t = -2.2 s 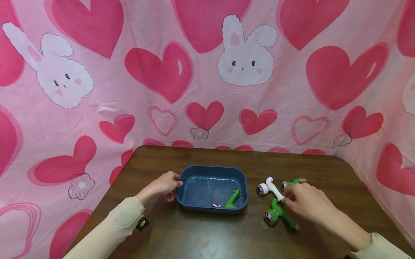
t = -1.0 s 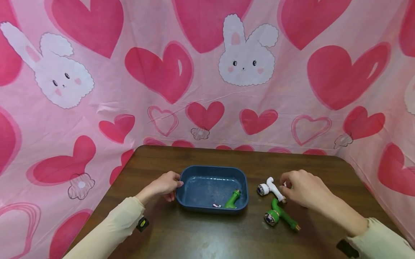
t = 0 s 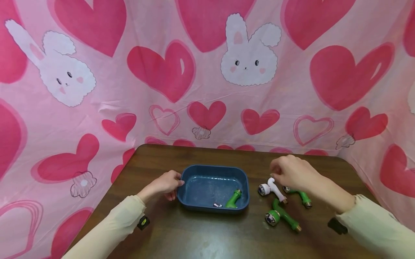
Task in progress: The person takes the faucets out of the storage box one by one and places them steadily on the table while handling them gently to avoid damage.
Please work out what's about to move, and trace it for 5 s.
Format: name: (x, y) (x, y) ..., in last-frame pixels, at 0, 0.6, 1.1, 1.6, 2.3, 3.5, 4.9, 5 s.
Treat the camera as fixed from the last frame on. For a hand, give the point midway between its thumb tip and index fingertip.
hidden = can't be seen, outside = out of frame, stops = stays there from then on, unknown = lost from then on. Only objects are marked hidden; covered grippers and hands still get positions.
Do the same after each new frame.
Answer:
right hand: (272, 177) (265, 169) (261, 168) (258, 166) (251, 162) (240, 160) (230, 170) (230, 171)

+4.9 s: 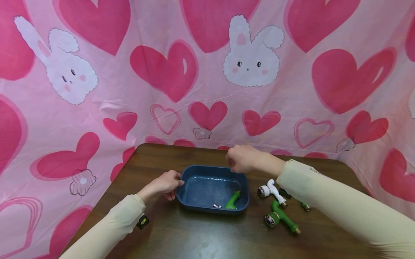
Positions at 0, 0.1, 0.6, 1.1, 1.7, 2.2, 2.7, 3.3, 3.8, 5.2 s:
right hand: (230, 171) (230, 172) (229, 174) (227, 179) (224, 182) (225, 185) (228, 191) (231, 198) stops

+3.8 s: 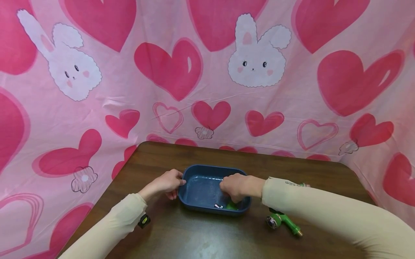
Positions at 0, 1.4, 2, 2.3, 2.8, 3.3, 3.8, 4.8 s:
green faucet: (232, 205) (228, 204) (226, 203) (223, 201) (221, 199) (219, 197) (217, 195) (216, 195)
right hand: (232, 202) (232, 202) (231, 200) (229, 198) (227, 197) (225, 195) (222, 194) (221, 195)

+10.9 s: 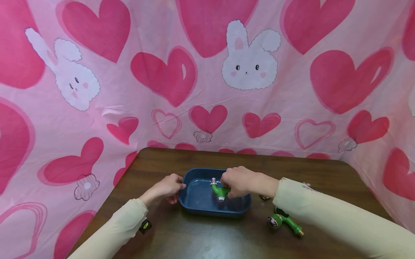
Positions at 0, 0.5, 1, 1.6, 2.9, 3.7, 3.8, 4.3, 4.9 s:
green faucet: (222, 191) (224, 191) (227, 192) (230, 191) (239, 195) (244, 192) (245, 192) (249, 190) (253, 192)
right hand: (228, 197) (230, 197) (234, 198) (237, 198) (246, 201) (250, 200) (251, 199) (255, 198) (259, 201)

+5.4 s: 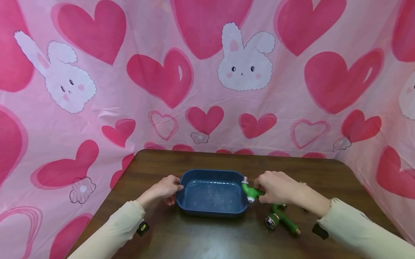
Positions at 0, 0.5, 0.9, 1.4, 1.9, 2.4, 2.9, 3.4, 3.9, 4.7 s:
green faucet: (252, 192) (257, 194) (260, 194) (263, 197) (267, 199) (270, 200) (274, 203) (277, 205) (282, 207) (292, 211)
right hand: (258, 201) (262, 201) (266, 202) (270, 205) (275, 208) (281, 209) (285, 211) (290, 215) (292, 218) (302, 221)

